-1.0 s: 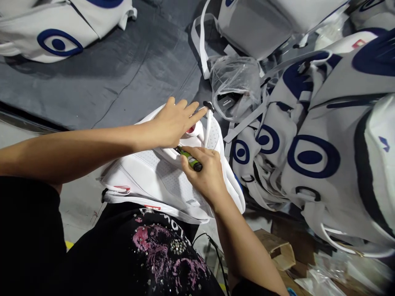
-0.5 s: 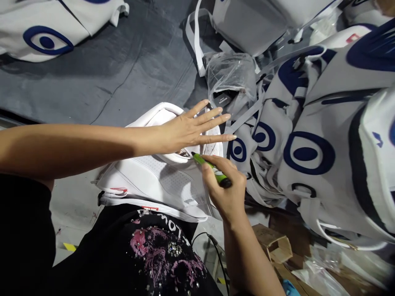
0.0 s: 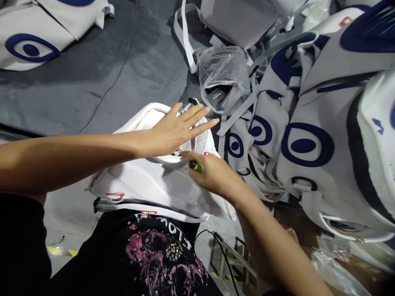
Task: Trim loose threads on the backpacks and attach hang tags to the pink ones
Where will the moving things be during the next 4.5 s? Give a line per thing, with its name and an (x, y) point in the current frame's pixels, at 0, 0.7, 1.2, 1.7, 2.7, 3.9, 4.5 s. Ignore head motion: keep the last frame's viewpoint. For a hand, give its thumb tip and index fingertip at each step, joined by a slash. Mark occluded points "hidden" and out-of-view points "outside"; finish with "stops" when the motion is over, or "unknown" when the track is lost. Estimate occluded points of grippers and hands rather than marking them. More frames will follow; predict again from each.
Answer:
white backpack with red labels: (162, 167) (162, 164) (160, 164) (161, 165) (180, 175) (178, 173) (177, 172)
green and black thread trimmer: (194, 164) (187, 166) (210, 160) (190, 157) (169, 166) (165, 159) (160, 154)
left hand: (181, 144)/(216, 121) (180, 141)/(214, 119) (177, 139)/(213, 121) (180, 140)/(210, 122) (147, 148)/(184, 106) (144, 137)/(164, 98) (142, 136)/(162, 100)
right hand: (194, 169)/(179, 156) (191, 168)/(182, 157) (202, 161)/(200, 153) (182, 158)/(176, 149) (160, 165)/(155, 157) (159, 158)/(155, 148) (157, 155)/(152, 145)

